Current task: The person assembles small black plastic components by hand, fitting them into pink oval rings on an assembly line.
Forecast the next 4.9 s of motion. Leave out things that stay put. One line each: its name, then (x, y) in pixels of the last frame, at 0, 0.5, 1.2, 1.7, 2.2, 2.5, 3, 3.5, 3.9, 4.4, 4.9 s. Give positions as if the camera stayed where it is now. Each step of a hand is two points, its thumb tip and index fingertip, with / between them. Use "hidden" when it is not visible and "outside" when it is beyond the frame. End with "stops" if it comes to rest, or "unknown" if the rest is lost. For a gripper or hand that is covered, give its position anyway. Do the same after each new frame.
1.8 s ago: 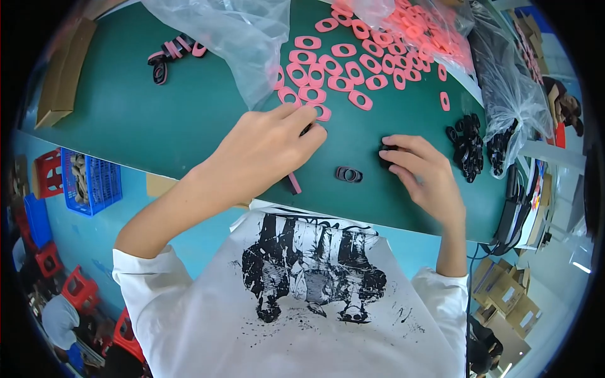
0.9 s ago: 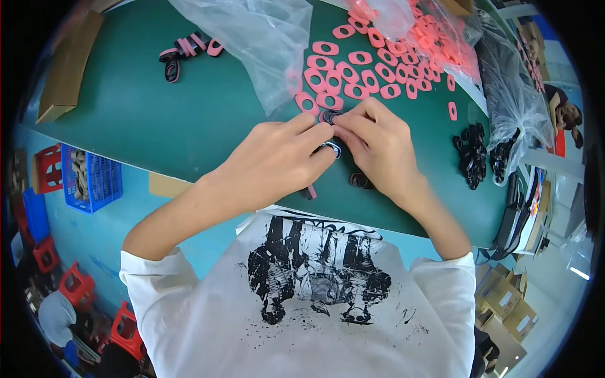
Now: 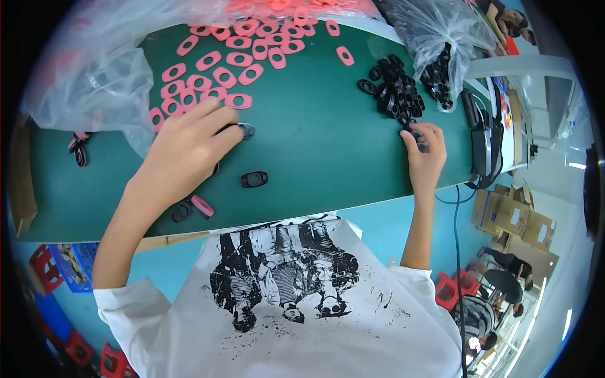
black oval insert: (409, 127) (288, 115) (245, 110) (244, 116) (246, 102) (252, 104) (246, 112) (238, 110) stops
black oval insert: hidden hidden hidden (393, 143) (299, 121) (291, 113) (247, 75) (245, 77) (244, 79) (265, 93) (270, 91)
black oval insert: hidden hidden hidden hidden hidden hidden hidden hidden (327, 31) (165, 135) (153, 138)
left hand: (221, 142)/(230, 132) (192, 123)/(195, 108) (241, 119)/(248, 103) (235, 124)/(242, 107) (239, 112)/(239, 96) (238, 111)/(240, 101) (241, 123)/(242, 107) (345, 75)/(351, 64) (310, 41)/(310, 22) (160, 147)/(154, 131) (151, 151)/(137, 142)
right hand: (407, 133)/(415, 129) (313, 114)/(302, 103) (301, 99)/(299, 80) (389, 150)/(394, 139) (317, 116)/(313, 103) (303, 122)/(290, 103) (268, 81)/(260, 74) (251, 95)/(238, 80) (248, 86)/(246, 69) (278, 98)/(273, 79) (284, 101)/(277, 79)

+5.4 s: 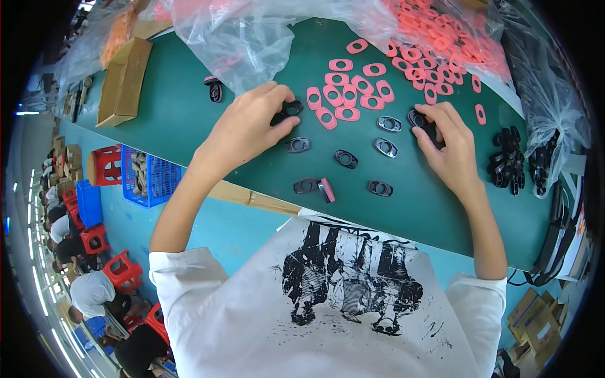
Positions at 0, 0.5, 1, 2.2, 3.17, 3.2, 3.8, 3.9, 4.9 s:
black oval insert: (389, 124) (389, 124) (389, 124) (389, 124) (389, 124) (389, 124) (389, 124) (389, 124) (392, 139)
black oval insert: (417, 119) (421, 121) (421, 121) (421, 121) (421, 121) (421, 121) (419, 117) (425, 112) (393, 138)
black oval insert: (292, 109) (306, 107) (311, 105) (320, 113) (276, 143) (276, 141) (307, 136) (309, 136) hidden
black oval insert: hidden hidden (497, 166) (379, 124) (435, 168) (433, 165) (427, 114) (434, 109) (399, 133)
left hand: (288, 122)/(287, 103) (300, 111)/(315, 100) (302, 112)/(311, 97) (310, 120)/(315, 106) (268, 154)/(271, 137) (270, 152)/(272, 136) (306, 147)/(305, 128) (306, 148)/(308, 129) (302, 191)/(321, 164)
right hand: (419, 131)/(420, 107) (490, 154)/(499, 132) (498, 174)/(501, 162) (384, 138)/(380, 117) (436, 179)/(438, 160) (434, 176)/(435, 156) (426, 125)/(431, 117) (429, 123)/(435, 116) (399, 147)/(402, 136)

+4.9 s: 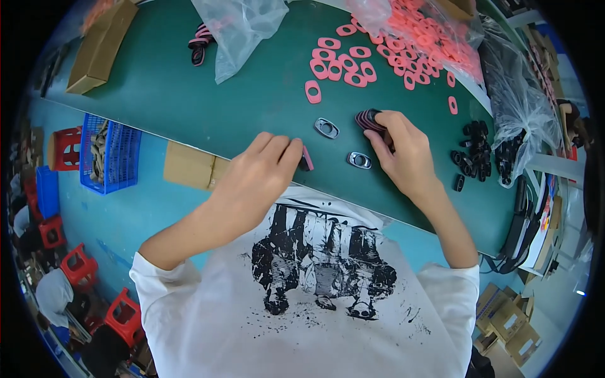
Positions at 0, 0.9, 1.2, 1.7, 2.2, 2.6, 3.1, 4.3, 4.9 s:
large clear plastic bag: (244, 24) (244, 24) (244, 24) outside hidden hidden hidden hidden hidden
black insert in pink ring: (359, 161) (325, 128) (340, 123) hidden outside (314, 5) hidden hidden hidden
pink ring with black insert: (306, 159) (253, 137) (214, 63) (254, 15) outside hidden hidden hidden hidden
black insert in pink ring: hidden (243, 142) (204, 69) (249, 13) outside hidden hidden hidden hidden
black oval insert: (327, 128) (324, 133) (337, 127) hidden outside (311, 11) hidden hidden hidden
black oval insert: (365, 123) (325, 123) (344, 118) hidden outside outside hidden hidden hidden
black insert in pink ring: hidden (238, 146) (197, 74) (245, 14) hidden hidden hidden hidden hidden
black oval insert: (368, 120) (325, 120) (346, 114) hidden outside outside hidden hidden hidden
black oval insert: (371, 118) (325, 115) (350, 110) hidden outside outside hidden hidden hidden
black oval insert: hidden (233, 151) (195, 81) (242, 18) hidden hidden hidden hidden hidden
black oval insert: (374, 116) (324, 111) (352, 106) hidden outside outside outside hidden hidden
left hand: (273, 169)/(295, 140) (262, 149)/(277, 129) (221, 60)/(225, 42) (269, 8)/outside outside outside outside outside outside
right hand: (372, 130)/(378, 118) (322, 140)/(328, 119) (336, 133)/(355, 108) unknown

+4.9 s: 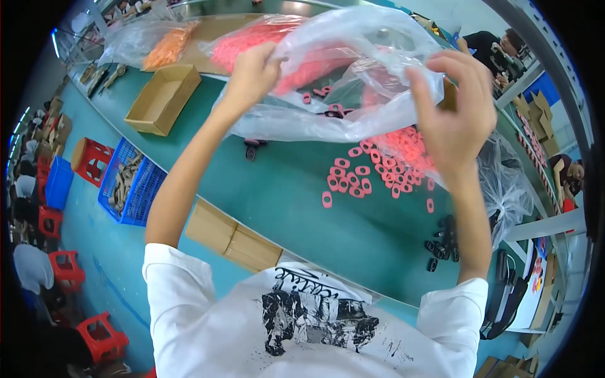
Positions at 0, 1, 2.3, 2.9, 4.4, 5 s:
large clear plastic bag: (336, 80) (334, 111) (337, 73) (334, 70) (350, 96) (350, 96)
bunch of assembled pink-and-black pieces: (253, 146) (253, 146) (253, 146) (253, 146) (253, 146) (267, 132)
left hand: (285, 54)/(281, 49) (292, 57)/(290, 56) (301, 95)/(305, 82) (292, 77)/(296, 65) (271, 136)/(268, 117) (275, 111)/(275, 111)
right hand: (398, 69)/(423, 50) (375, 78)/(379, 73) (385, 116)/(372, 88) (400, 90)/(395, 79) (401, 130)/(397, 118) (469, 202)/(465, 193)

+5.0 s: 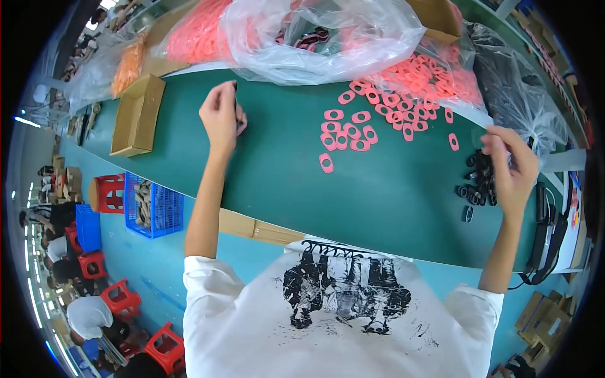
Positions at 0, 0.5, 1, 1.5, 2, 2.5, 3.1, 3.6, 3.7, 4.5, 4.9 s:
bunch of assembled pink-and-black pieces: (236, 112) (293, 9) hidden hidden hidden hidden hidden hidden hidden hidden hidden
black oval insert: (467, 214) (467, 214) (460, 212) (401, 208) (379, 195) (354, 190) (352, 188) (343, 188) (340, 190) (338, 182) (343, 185)
pink oval ring: (326, 163) (326, 163) (326, 163) (326, 163) (349, 189) (351, 192) hidden hidden hidden hidden hidden
black oval insert: hidden hidden hidden hidden hidden hidden (443, 190) (382, 146) (368, 136) (371, 143) (377, 147)
left hand: (238, 85)/(239, 85) outside (341, 35)/(350, 17) (319, 181)/(310, 156) (344, 201)/(357, 178) (346, 202)/(356, 181) (340, 199)/(342, 192) (338, 198)/(345, 187) (336, 199)/(344, 187) (344, 196)/(344, 179) (346, 196)/(347, 179)
right hand: (498, 137)/(491, 126) (499, 217)/(499, 208) (460, 219)/(466, 211) (401, 222)/(404, 206) (381, 209)/(384, 189) (355, 201)/(357, 183) (445, 199)/(445, 191) (396, 148)/(382, 139) (384, 138)/(368, 131) (376, 150)/(370, 134) (380, 154)/(377, 136)

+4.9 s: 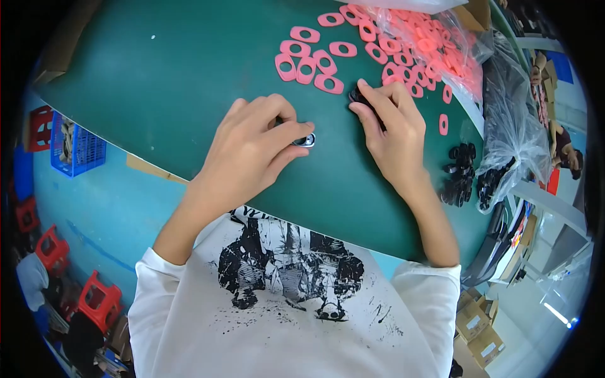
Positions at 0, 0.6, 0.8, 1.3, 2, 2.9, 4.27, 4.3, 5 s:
black oval insert: (304, 140) (300, 132) (311, 149) (289, 141) (295, 141) (306, 145) (315, 148) (314, 148) hidden
black oval insert: hidden hidden hidden (449, 166) (389, 151) (341, 86) (342, 88) (340, 88) (377, 106)
left hand: (299, 151)/(306, 129) (295, 149)/(300, 125) (298, 158)/(311, 137) (280, 150)/(295, 131) (285, 148)/(289, 134) (298, 155)/(297, 141) (301, 159)/(298, 146) (301, 159)/(298, 146) (290, 165)/(295, 157)
right hand: (356, 106)/(361, 83) (357, 104)/(361, 83) (357, 107)/(364, 84) (449, 173)/(451, 156) (383, 165)/(389, 139) (341, 96)/(346, 88) (341, 102)/(346, 101) (341, 102)/(347, 101) (353, 155)/(356, 144)

